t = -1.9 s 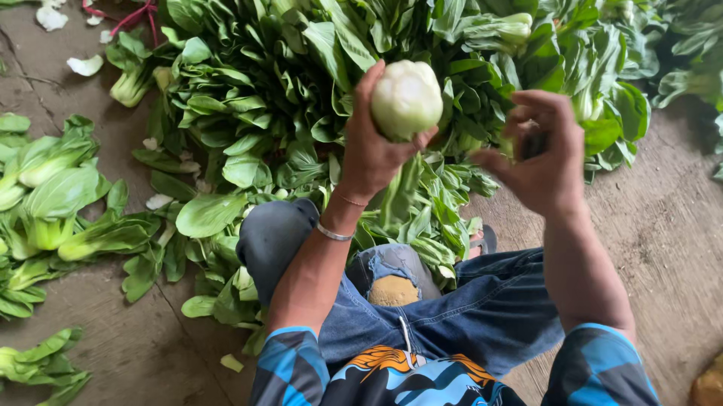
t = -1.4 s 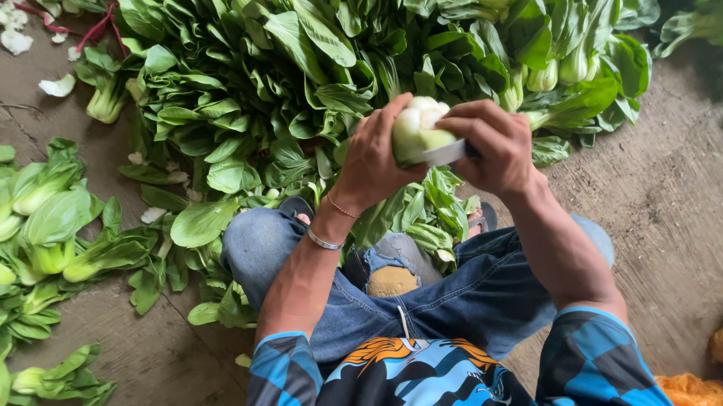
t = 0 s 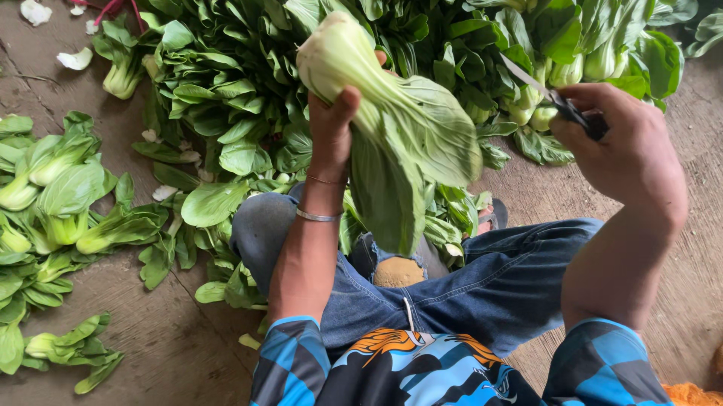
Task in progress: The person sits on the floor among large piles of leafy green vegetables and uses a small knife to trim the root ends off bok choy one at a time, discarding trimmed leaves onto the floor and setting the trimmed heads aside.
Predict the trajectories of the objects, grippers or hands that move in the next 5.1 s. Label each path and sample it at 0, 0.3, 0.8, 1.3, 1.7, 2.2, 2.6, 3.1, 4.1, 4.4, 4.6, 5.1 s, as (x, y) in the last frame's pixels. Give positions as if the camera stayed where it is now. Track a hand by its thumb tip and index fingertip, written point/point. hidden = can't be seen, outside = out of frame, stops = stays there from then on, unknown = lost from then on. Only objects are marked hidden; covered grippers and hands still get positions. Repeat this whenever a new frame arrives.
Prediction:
small black-handled knife: (550, 96) (531, 107) (459, 147) (464, 168) (539, 95) (461, 170) (467, 155) (513, 92) (440, 142) (457, 141) (504, 117) (506, 125)
large bok choy head: (373, 107) (383, 94) (423, 119) (431, 143) (463, 206) (427, 140) (430, 148) (400, 120) outside hidden hidden hidden
left hand: (349, 93)/(354, 41) (417, 116)/(360, 49) (443, 147)/(401, 86) (444, 170)/(415, 112) (463, 225)/(455, 163) (441, 162)/(405, 117) (441, 162)/(421, 114) (425, 142)/(387, 81) outside (60, 152)/(45, 149) (310, 118)/(294, 83) (320, 1)/(278, 0)
right hand: (560, 122)/(572, 97) (542, 123)/(536, 98) (474, 158)/(499, 132) (483, 178)/(504, 154) (550, 110)/(574, 92) (475, 181)/(501, 161) (478, 169)/(506, 153) (526, 110)/(545, 104) (455, 146)/(467, 132) (470, 147)/(484, 136) (514, 127)/(529, 116) (517, 129)/(536, 125)

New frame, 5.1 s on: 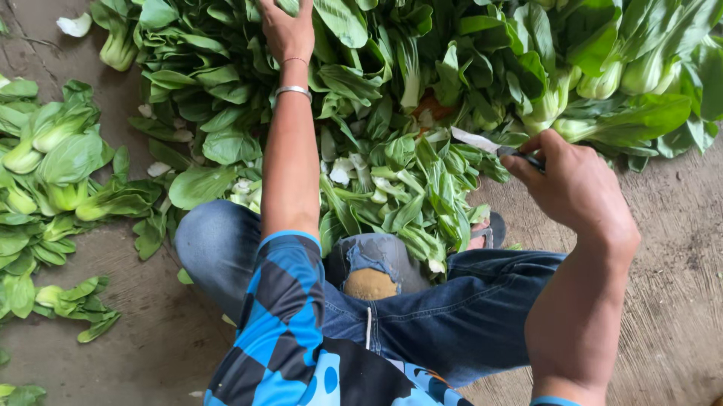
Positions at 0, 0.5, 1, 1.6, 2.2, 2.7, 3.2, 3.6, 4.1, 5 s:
small black-handled knife: (497, 150) (495, 142) (495, 135) (502, 136) (504, 85) (464, 126) (487, 145) (554, 124) (475, 178) (430, 193)
small slender bok choy head: hidden hidden hidden outside (362, 122) (417, 180) (414, 211) (380, 228) (377, 183) (402, 193)
loose bok choy leaf: hidden hidden hidden hidden hidden hidden hidden (480, 236) (456, 208) hidden
left hand: outside (375, 38)/(368, 47) unknown
right hand: (507, 159)/(533, 154) (504, 151)/(529, 145) (506, 143)/(530, 141) (511, 145)/(534, 141) (511, 109)/(522, 102) (426, 180)/(440, 145) (463, 180)/(459, 173) (510, 169)/(504, 167) (482, 198)/(498, 166) (447, 207)/(471, 193)

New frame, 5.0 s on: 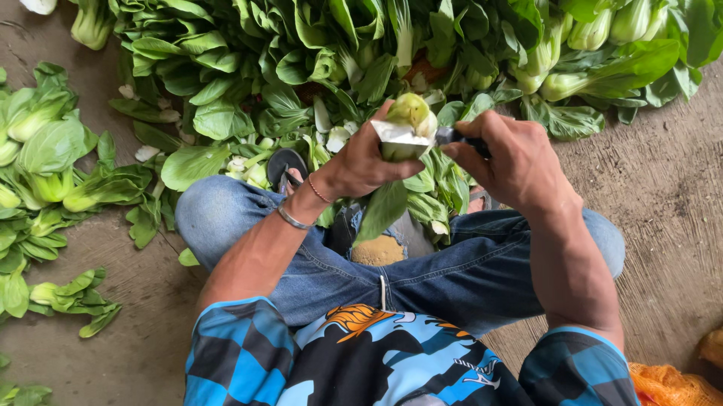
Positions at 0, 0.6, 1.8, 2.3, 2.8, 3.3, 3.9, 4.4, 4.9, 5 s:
small black-handled knife: (433, 136) (458, 115) (430, 161) (434, 157) (429, 161) (484, 129) (526, 92) (525, 21) (488, 21) (485, 35)
small slender bok choy head: (403, 141) (408, 159) (401, 142) (407, 143) (410, 154) (414, 186) (461, 130) (295, 78) hidden hidden
left hand: (422, 173)/(426, 126) (427, 198)/(426, 116) (421, 177)/(417, 134) (421, 178)/(417, 144) (414, 186)/(418, 138) (413, 211)/(418, 115) (450, 186)/(459, 126) (296, 65)/(306, 68) unknown
right hand: (450, 149)/(473, 132) (424, 162)/(445, 117) (442, 176)/(467, 148) (443, 174)/(469, 147) (444, 177)/(467, 154) (501, 136)/(494, 137) (489, 121)/(490, 91) (495, 42)/(516, 12) (474, 48)/(483, 43) (472, 56)/(481, 53)

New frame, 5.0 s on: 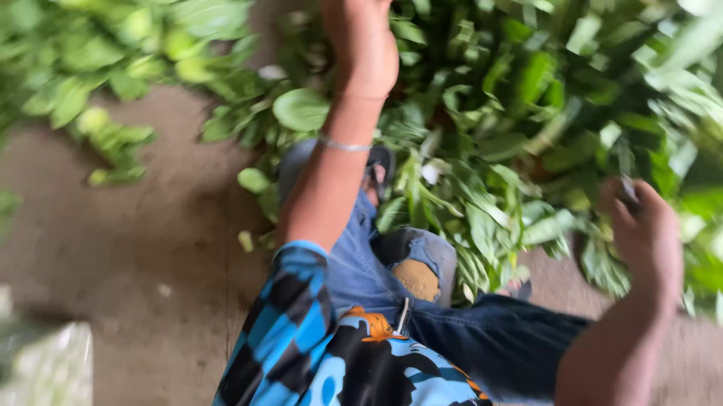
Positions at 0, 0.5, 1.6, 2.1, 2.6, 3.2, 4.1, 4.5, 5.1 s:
small black-handled knife: (628, 186) (552, 127) (622, 156) outside (680, 315) (622, 217) (640, 251) (594, 228) (581, 238)
plump bok choy head: hidden hidden (578, 128) (619, 181) (550, 143) (530, 212) (533, 183) (536, 202) (542, 211)
left hand: outside outside (539, 47)/(538, 47) (519, 158)/(545, 201) (558, 140)/(559, 85) (550, 223)/(581, 151) (520, 224)/(565, 152) (524, 230)/(565, 171) (511, 237)/(583, 170)
right hand: (608, 194)/(613, 195) (524, 135)/(554, 132) (595, 146)/(604, 150) (645, 225)/(669, 236) (615, 285)/(639, 275) (587, 224)/(587, 197) (579, 263)/(591, 216) (533, 237)/(595, 204) (528, 246)/(574, 204)

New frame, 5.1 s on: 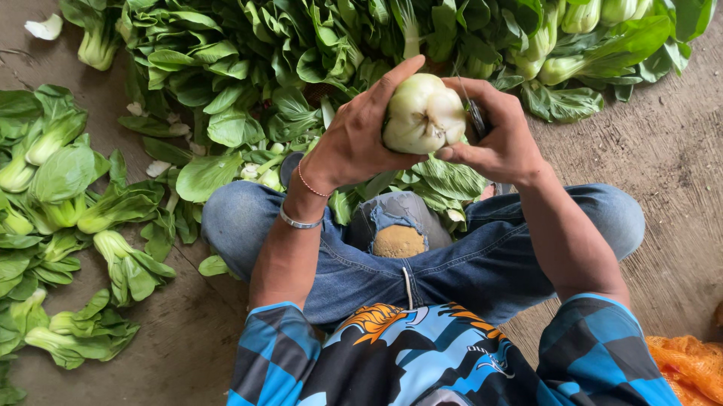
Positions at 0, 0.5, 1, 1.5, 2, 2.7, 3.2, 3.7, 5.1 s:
small black-handled knife: (473, 113) (488, 132) (497, 110) (473, 114) (457, 125) (508, 98) (531, 123) (630, 70) (432, 95)
plump bok choy head: (423, 117) (427, 136) (381, 116) (404, 115) (423, 98) (426, 146) (440, 167) (397, 124) hidden
left hand: (420, 159)/(417, 56) (421, 176)/(437, 77) (393, 163)/(385, 56) (416, 125)/(421, 56) (442, 155)/(429, 76) (438, 183)/(436, 108) (436, 206)/(455, 123) (421, 138)/(416, 98) unknown
right hand: (436, 157)/(447, 87) (454, 161)/(460, 110) (483, 146)/(478, 107) (479, 130)/(507, 101) (473, 139)/(488, 115) (508, 111)/(529, 105) (502, 181)/(501, 96) (538, 149)/(568, 68) (438, 122)/(438, 94)

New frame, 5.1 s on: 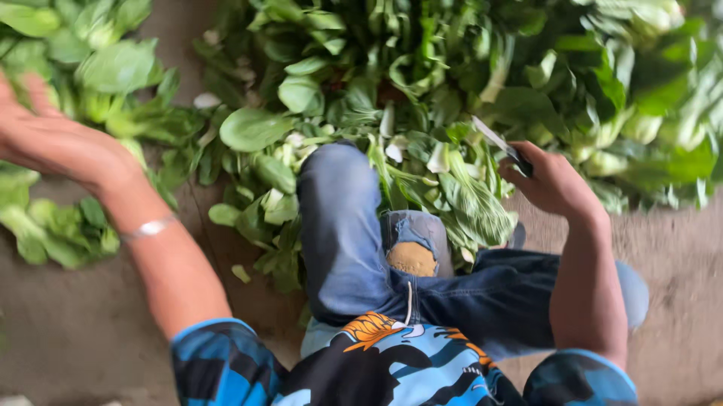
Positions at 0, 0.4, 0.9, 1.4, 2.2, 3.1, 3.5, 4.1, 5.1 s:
small black-handled knife: (505, 148) (488, 104) (410, 45) (473, 77) hidden (551, 186) (694, 190) (611, 204) (523, 213)
broad-leaved bok choy head: hidden hidden hidden (442, 66) (544, 143) (529, 142) (529, 139) (510, 167) (517, 169)
right hand: (502, 172)/(510, 148) (475, 117)/(483, 116) (404, 65)/(419, 30) (454, 78)/(462, 69) (508, 232)/(544, 214) (517, 172)/(567, 138) (624, 183)/(617, 154) (601, 213)/(641, 193) (539, 224)/(569, 224)

